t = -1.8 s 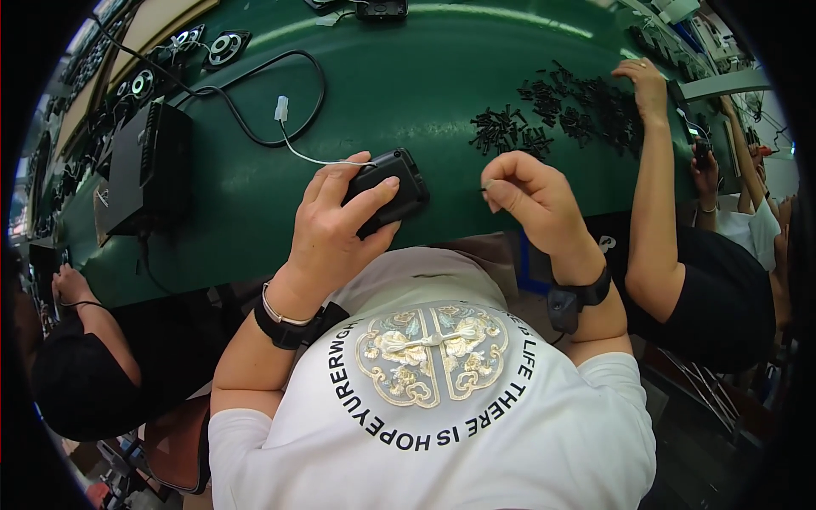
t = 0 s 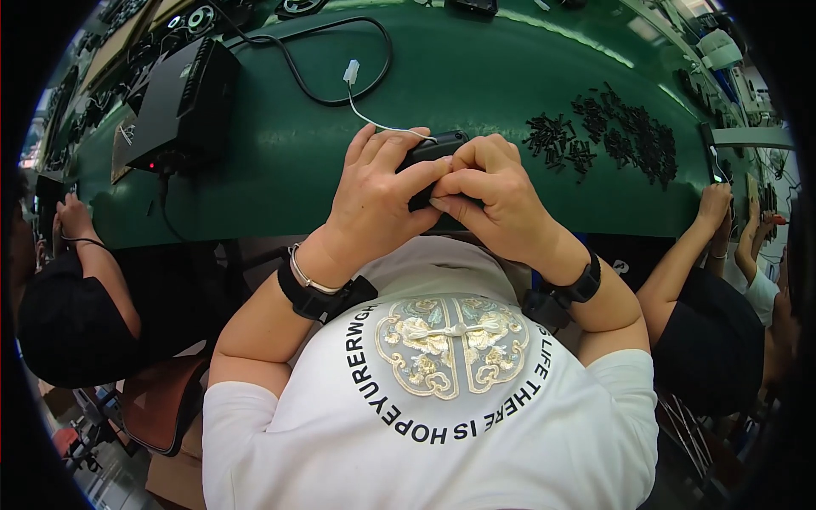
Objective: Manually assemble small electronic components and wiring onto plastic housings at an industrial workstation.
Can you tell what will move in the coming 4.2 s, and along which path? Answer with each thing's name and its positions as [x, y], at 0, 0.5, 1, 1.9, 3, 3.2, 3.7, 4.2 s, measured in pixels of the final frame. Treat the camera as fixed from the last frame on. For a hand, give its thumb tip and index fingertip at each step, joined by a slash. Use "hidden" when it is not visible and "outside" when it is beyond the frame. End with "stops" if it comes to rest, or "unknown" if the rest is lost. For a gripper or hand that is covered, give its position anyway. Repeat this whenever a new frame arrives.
black speaker housing with white wire: [433, 166] [438, 170] [436, 169] [429, 172] [505, 53] outside outside outside
small black screw: hidden hidden [552, 161] [414, 143] hidden hidden hidden hidden
left hand: [431, 198]/[448, 161] [423, 202]/[444, 163] [420, 201]/[440, 162] [429, 210]/[443, 173] [471, 86]/[499, 42] outside outside outside
right hand: [442, 199]/[444, 194] [529, 175]/[539, 168] [556, 167]/[565, 161] [427, 145]/[427, 139] [604, 192]/[607, 183] [613, 198]/[619, 189] [607, 203]/[616, 193] [620, 202]/[623, 192]

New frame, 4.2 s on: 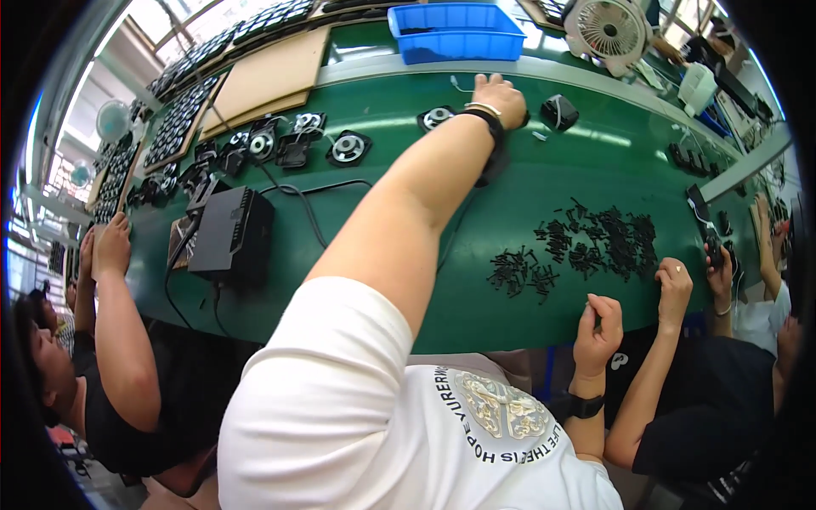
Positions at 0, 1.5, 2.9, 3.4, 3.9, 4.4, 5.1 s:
black speaker housing with white wire: hidden [327, 188] [436, 266] [439, 280] [443, 294] [449, 297] [450, 301]
round speaker on black front plate: hidden [405, 208] [421, 311] [421, 311] [427, 315] [435, 321] hidden
left hand: [512, 109]/[510, 103] [339, 202]/[310, 154] [412, 250]/[411, 238] [420, 253]/[412, 249] [426, 272]/[430, 265] [432, 314]/[448, 255] [431, 318]/[455, 247]
right hand: [589, 306]/[589, 297] [411, 227]/[410, 171] [456, 265]/[450, 242] [429, 312]/[442, 246] [442, 316]/[444, 258] [449, 324]/[454, 265] [453, 329]/[454, 276]

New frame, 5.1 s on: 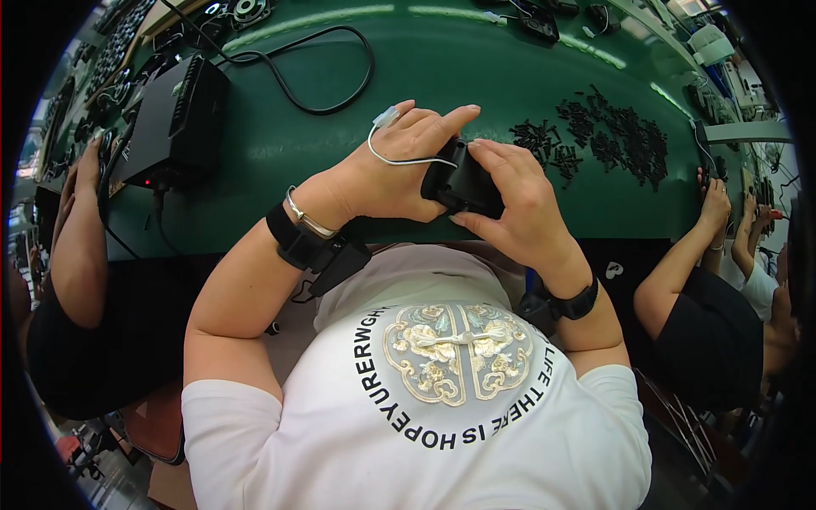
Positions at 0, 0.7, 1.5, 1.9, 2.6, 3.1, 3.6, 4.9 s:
black speaker housing with white wire: [465, 178] [443, 175] [444, 194] stops
small black screw: hidden hidden hidden hidden [555, 180] [469, 163] [470, 164] hidden
left hand: [438, 200]/[478, 110] [447, 215]/[456, 169] [425, 224]/[458, 174] [425, 226]/[462, 176] [423, 223]/[471, 181] [424, 229]/[467, 190] [431, 227]/[471, 191] [434, 218]/[471, 186]
right hand: [465, 215]/[474, 146] [440, 205]/[463, 139] [477, 210]/[448, 150] [504, 201]/[503, 163] [557, 187]/[558, 181] [476, 166]/[475, 163] [477, 166]/[475, 161] [542, 177]/[544, 170]

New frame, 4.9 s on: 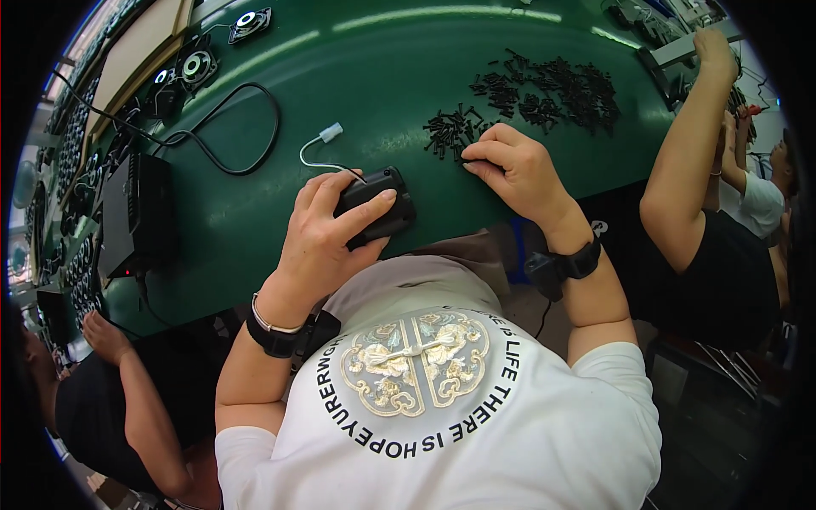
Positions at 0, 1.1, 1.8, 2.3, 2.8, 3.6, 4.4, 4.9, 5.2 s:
black speaker housing with white wire: [376, 207] [383, 202] [385, 201] [385, 199] [381, 194] [389, 196] [382, 199] [390, 201] [389, 198]
small black screw: [463, 159] [422, 209] hidden hidden hidden hidden hidden hidden hidden
small black screw: hidden hidden hidden [493, 155] [377, 228] hidden hidden hidden hidden
small black screw: hidden hidden hidden hidden hidden [490, 131] [389, 169] [355, 177] hidden
left hand: [374, 236]/[394, 197] [385, 233]/[402, 191] [388, 231]/[405, 190] [377, 232]/[398, 190] [391, 225]/[399, 192] [388, 230]/[406, 187] stops
right hand: [474, 162]/[474, 154] [425, 212]/[425, 209] [428, 207]/[431, 197] [495, 159]/[500, 153] [387, 225]/[389, 221] [486, 145]/[495, 138] [404, 164]/[409, 160] [359, 175]/[365, 162] [426, 129]/[432, 124]

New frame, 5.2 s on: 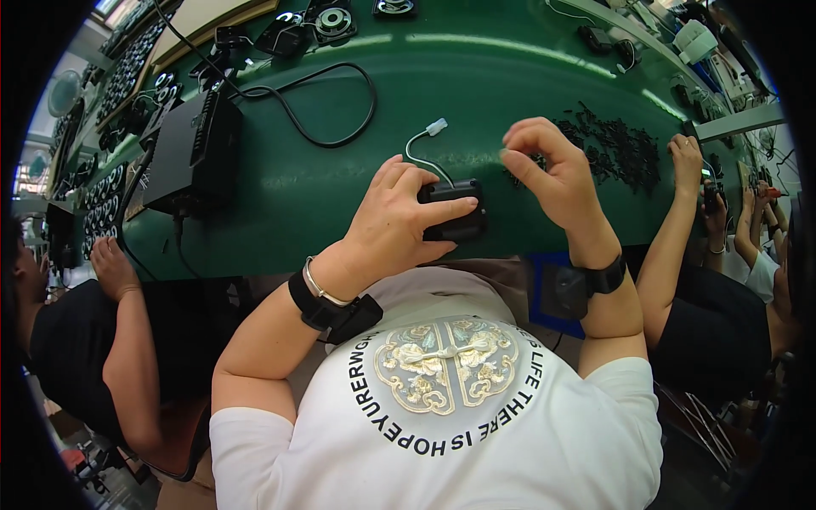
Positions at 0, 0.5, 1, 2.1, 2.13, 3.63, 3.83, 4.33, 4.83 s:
black speaker housing with white wire: [453, 210] [484, 35] [525, 15] [540, 25] stops
black speaker housing with white wire: [281, 38] [281, 38] [281, 38] [280, 36] [279, 38] [369, 220] [391, 191] [372, 196] [379, 187]
round speaker on black front plate: [334, 23] [334, 23] [334, 23] [334, 23] [334, 23] [363, 214] [352, 247] stops
left hand: [443, 243]/[469, 210] [471, 68]/[490, 30] [516, 35]/[523, 14] [268, 40]/[241, 29] [270, 44]/[244, 34] [369, 241]/[383, 195] [367, 220]/[369, 191] [352, 177]/[353, 172] [361, 160]/[362, 160]
right hand: [505, 158]/[510, 155] [577, 208]/[583, 214] [565, 217]/[575, 222] [361, 11]/[363, 14] [356, 10]/[360, 16] [387, 239]/[375, 200] [393, 221]/[397, 168] [389, 211]/[402, 139] [412, 200]/[384, 136]

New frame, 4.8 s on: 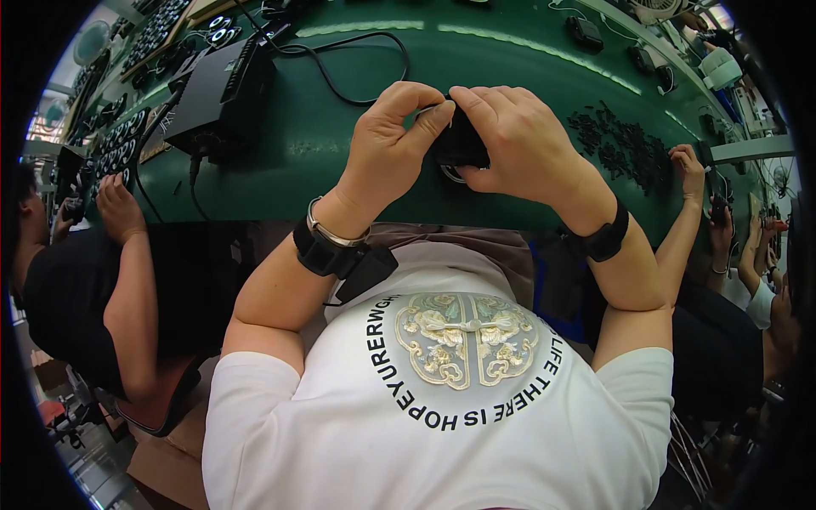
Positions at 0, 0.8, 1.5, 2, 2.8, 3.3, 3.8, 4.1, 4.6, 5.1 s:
black speaker housing with white wire: [460, 136] [481, 151] [468, 160] [463, 162] [456, 183] [462, 178] stops
small black screw: hidden hidden hidden hidden hidden [549, 172] [556, 155] [488, 150] hidden hidden
left hand: [446, 109]/[443, 111] [450, 121]/[454, 103] [450, 190]/[444, 116] [449, 194]/[443, 116] [443, 213]/[470, 167] [446, 207]/[479, 165] [448, 210]/[481, 167] [453, 212]/[485, 170] [458, 215]/[484, 176] [454, 209]/[481, 172]
right hand: [475, 162]/[463, 95] [482, 180]/[468, 116] [488, 183]/[459, 122] [486, 187]/[454, 130] [524, 203]/[531, 165] [554, 177]/[558, 166] [557, 162]/[559, 156] [498, 151]/[497, 148] [489, 153]/[488, 142] [516, 139]/[517, 129]

